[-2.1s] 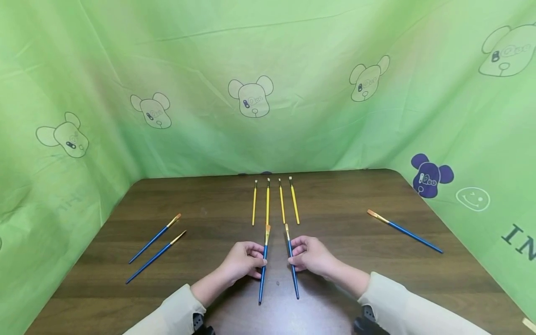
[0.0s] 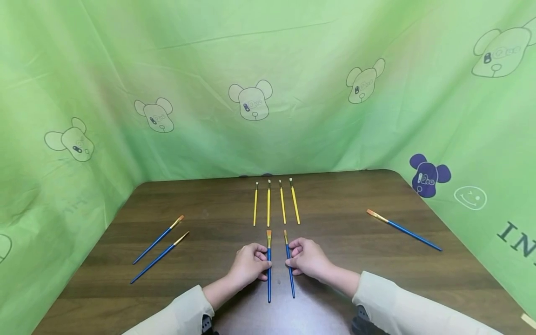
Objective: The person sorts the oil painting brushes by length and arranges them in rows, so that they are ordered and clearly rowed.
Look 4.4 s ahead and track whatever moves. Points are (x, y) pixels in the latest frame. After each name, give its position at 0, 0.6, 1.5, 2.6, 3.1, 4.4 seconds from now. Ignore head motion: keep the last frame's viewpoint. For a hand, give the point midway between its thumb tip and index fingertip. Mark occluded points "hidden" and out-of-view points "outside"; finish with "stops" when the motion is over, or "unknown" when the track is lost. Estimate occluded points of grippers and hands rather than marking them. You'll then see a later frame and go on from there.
left hand: (285, 259) (284, 258) (284, 257) (269, 254) (238, 247) (185, 243)
right hand: (301, 256) (301, 256) (301, 256) (310, 250) (331, 245) (409, 215)

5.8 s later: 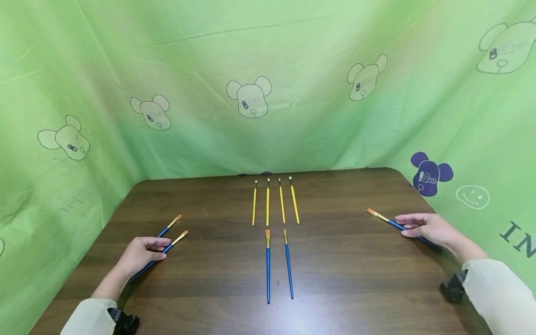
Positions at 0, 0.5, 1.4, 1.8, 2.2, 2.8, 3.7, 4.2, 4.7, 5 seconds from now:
blue-handled paintbrush: (159, 257) (159, 256) (161, 254) (167, 253) (176, 252) (192, 252) (222, 259) (234, 260) (242, 262) (245, 265)
blue-handled paintbrush: (405, 230) (405, 231) (402, 230) (395, 230) (383, 231) (357, 237) (333, 252) (321, 259) (314, 262) (313, 262)
left hand: (184, 250) (183, 250) (183, 247) (188, 246) (197, 244) (212, 241) (241, 249) (253, 253) (261, 255) (263, 257)
right hand: (412, 226) (411, 227) (410, 225) (402, 225) (389, 226) (365, 232) (341, 246) (329, 253) (323, 256) (322, 256)

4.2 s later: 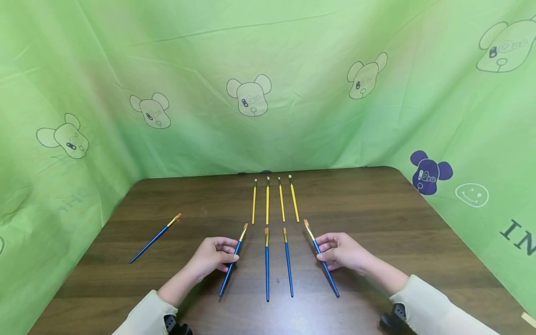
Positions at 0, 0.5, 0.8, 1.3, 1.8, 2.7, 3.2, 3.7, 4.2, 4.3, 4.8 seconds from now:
blue-handled paintbrush: (234, 259) (243, 260) (245, 263) stops
blue-handled paintbrush: (321, 257) (314, 260) (313, 260) stops
left hand: (253, 251) (261, 254) (263, 255) (264, 257) (265, 257) (265, 257) (265, 257) (265, 257) (259, 251) (254, 248) (219, 230)
right hand: (329, 251) (323, 254) stops

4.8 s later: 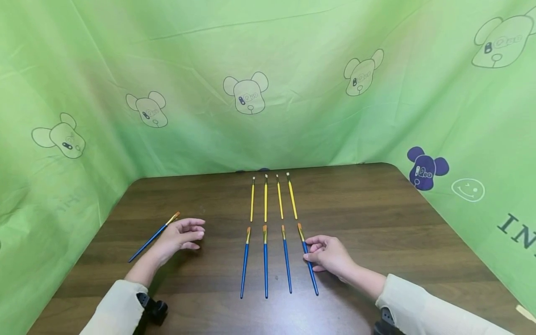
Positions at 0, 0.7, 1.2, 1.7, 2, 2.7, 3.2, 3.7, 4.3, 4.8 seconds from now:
blue-handled paintbrush: (154, 236) (154, 236) (154, 236) (155, 237) (154, 237) (156, 235) (163, 235) (183, 239) (203, 252) (212, 259)
left hand: (218, 229) (175, 216) (174, 223) (177, 229) (178, 230) (177, 230) (185, 227) (203, 231) (223, 243) (230, 251)

